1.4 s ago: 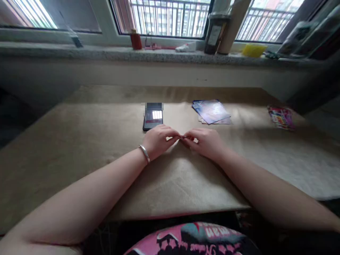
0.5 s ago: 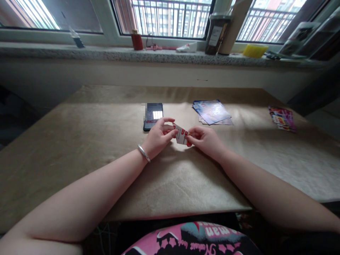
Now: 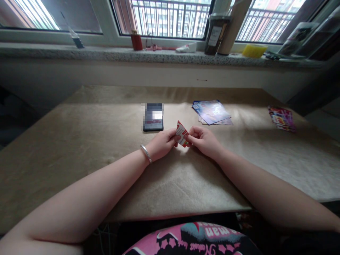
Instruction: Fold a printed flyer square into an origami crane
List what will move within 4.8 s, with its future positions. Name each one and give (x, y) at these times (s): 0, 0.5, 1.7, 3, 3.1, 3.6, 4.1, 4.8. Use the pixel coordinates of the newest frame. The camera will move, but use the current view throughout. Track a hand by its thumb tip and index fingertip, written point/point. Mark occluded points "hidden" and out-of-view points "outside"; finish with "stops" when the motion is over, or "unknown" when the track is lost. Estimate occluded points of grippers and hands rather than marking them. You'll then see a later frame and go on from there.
left hand: (179, 138)/(180, 141) (183, 136)/(181, 139) (181, 137)/(181, 139) (181, 142)/(185, 137) (181, 143)/(185, 136) (179, 148)/(189, 142) (181, 146)/(184, 140) (180, 142)/(184, 140)
right hand: (183, 137)/(190, 140) (182, 138)/(185, 139) (185, 128)/(187, 138) (187, 133)/(183, 130) (187, 134)/(181, 128) (188, 134)/(183, 124) (189, 134)/(190, 136) (190, 136)/(189, 132)

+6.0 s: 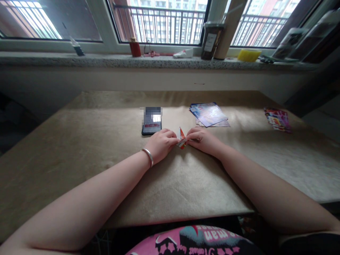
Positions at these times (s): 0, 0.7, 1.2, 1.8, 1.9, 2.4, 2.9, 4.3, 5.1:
folded red and white flyer paper: (182, 140) (182, 143) (183, 144) (183, 141) (184, 141) (183, 141) (183, 142) (185, 148) (185, 146)
left hand: (176, 142)/(180, 144) (175, 147)/(179, 145) (174, 147)/(175, 148) (178, 149)/(182, 148) (177, 149)/(183, 149) (179, 155)/(185, 144) (179, 154)/(177, 139) (177, 147)/(180, 139) (177, 149)/(183, 149)
right hand: (185, 142)/(182, 143) (190, 143)/(184, 146) (194, 142)/(189, 146) (187, 144)/(185, 139) (187, 144)/(185, 137) (188, 145)/(184, 147) (196, 146)/(192, 149) (188, 147)/(186, 144) (191, 146)/(190, 146)

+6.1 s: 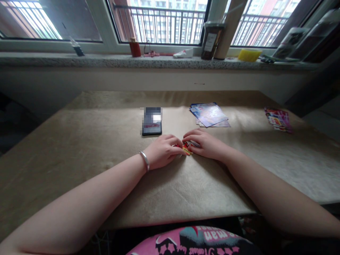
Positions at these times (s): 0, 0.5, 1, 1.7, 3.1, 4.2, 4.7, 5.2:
folded red and white flyer paper: (186, 149) (187, 149) (183, 150) (182, 148) (182, 146) (183, 147) (183, 145) (185, 142)
left hand: (178, 152)/(187, 155) (177, 151)/(182, 151) (180, 148)/(179, 145) (180, 147)/(177, 141) (175, 144)/(180, 145) (174, 147)/(180, 147) (173, 148)/(178, 147) (177, 150)/(187, 146)
right hand: (189, 148)/(183, 144) (190, 147)/(191, 145) (188, 148)/(191, 148) (186, 146)/(184, 138) (186, 145)/(183, 146) (191, 146)/(187, 149) (187, 151)/(188, 147) (187, 146)/(184, 138)

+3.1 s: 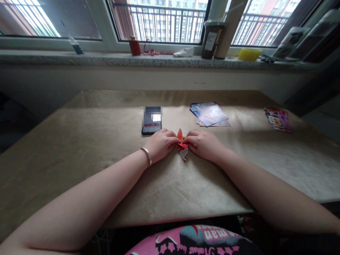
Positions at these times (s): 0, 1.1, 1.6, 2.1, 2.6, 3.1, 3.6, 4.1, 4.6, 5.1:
left hand: (176, 143)/(180, 144) (175, 146)/(180, 146) (174, 147)/(179, 146) (177, 149)/(188, 145) (180, 151)/(187, 145) (176, 145)/(177, 145) (175, 144)/(178, 140) (177, 143)/(177, 143) (177, 145)/(177, 146) (177, 147)/(177, 148)
right hand: (187, 144)/(184, 145) (192, 145)/(188, 148) (188, 150)/(188, 146) (188, 146)/(185, 137) (188, 144)/(185, 146) (197, 143)/(194, 146) (191, 143)/(188, 143) (184, 147)/(181, 146) (184, 148)/(185, 148) (184, 147)/(186, 148)

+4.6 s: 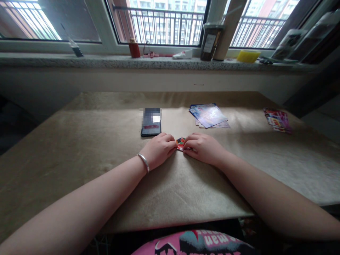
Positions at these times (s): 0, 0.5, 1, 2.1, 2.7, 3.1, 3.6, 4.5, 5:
right hand: (184, 151)/(185, 151) (183, 150)/(185, 150) (184, 146)/(186, 147) (186, 145)/(190, 147) (185, 145)/(189, 146) (186, 147)/(183, 149) (186, 147)/(186, 149) (198, 147)/(196, 150) (190, 149)/(185, 142)

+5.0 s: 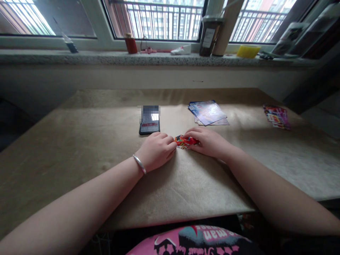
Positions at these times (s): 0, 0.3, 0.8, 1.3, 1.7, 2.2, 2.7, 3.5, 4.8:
left hand: (175, 148)/(172, 149) (175, 149)/(180, 145) (177, 151)/(182, 143) (177, 152)/(181, 145) (177, 149)/(179, 144) (179, 156)/(182, 142) (172, 147)/(181, 142) (175, 147)/(176, 146) (175, 147)/(176, 147)
right hand: (188, 146)/(183, 140) (187, 145)/(182, 139) (192, 140)/(184, 140) (193, 140)/(184, 141) (189, 148)/(186, 147) (187, 149)/(184, 144) (185, 148)/(183, 145) (182, 148)/(180, 148) (185, 144)/(185, 146)

